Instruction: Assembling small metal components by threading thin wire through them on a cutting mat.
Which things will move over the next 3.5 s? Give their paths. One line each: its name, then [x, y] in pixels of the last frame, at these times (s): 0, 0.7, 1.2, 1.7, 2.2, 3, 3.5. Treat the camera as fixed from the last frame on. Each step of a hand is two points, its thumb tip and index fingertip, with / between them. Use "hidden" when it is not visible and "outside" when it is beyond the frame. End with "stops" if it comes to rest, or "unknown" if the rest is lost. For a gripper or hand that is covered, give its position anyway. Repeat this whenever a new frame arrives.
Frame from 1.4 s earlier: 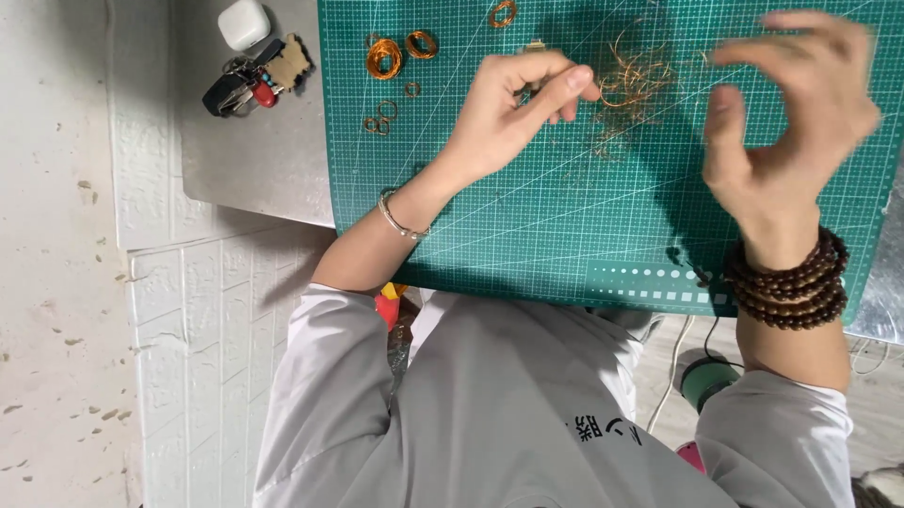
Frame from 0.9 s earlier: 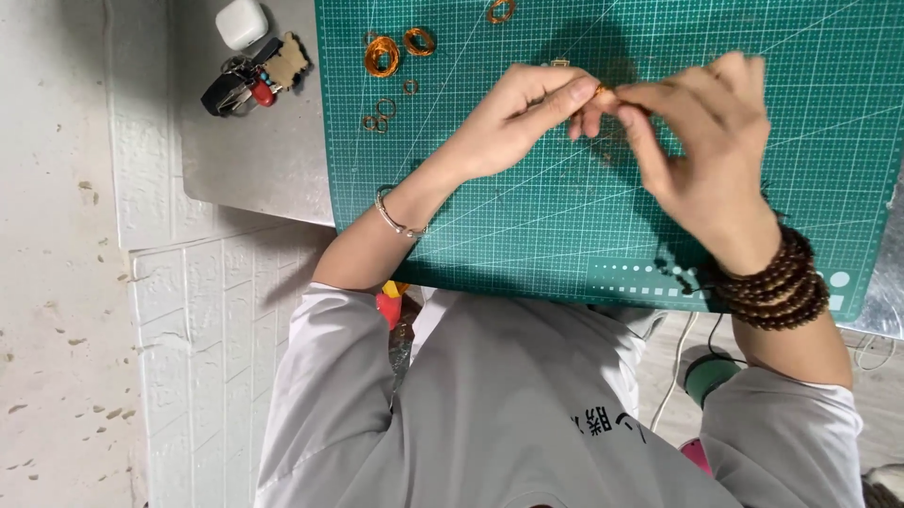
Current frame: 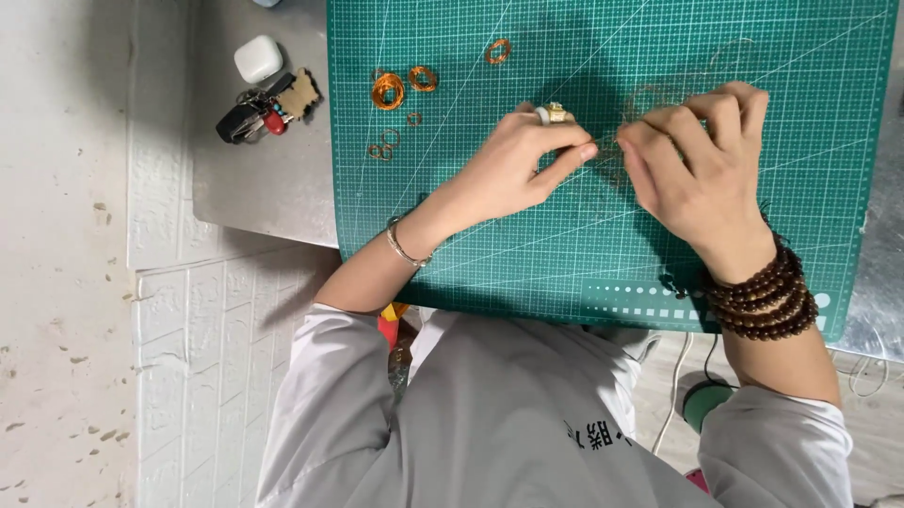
tangle of thin copper wire: [616, 147] [606, 151] [610, 140] [603, 139] [600, 125] [593, 157] [607, 143]
left hand: [594, 153]/[575, 173] [591, 134]/[570, 172] [578, 119]/[564, 163] [575, 123]/[552, 162] [568, 121]/[549, 159] [585, 147]/[559, 179] [570, 115]/[537, 152]
right hand: [616, 126]/[632, 135] [613, 143]/[616, 123] [636, 119]/[641, 112] [633, 128]/[645, 113] [621, 139]/[628, 128] [603, 147]/[599, 150] [654, 136]/[653, 137]

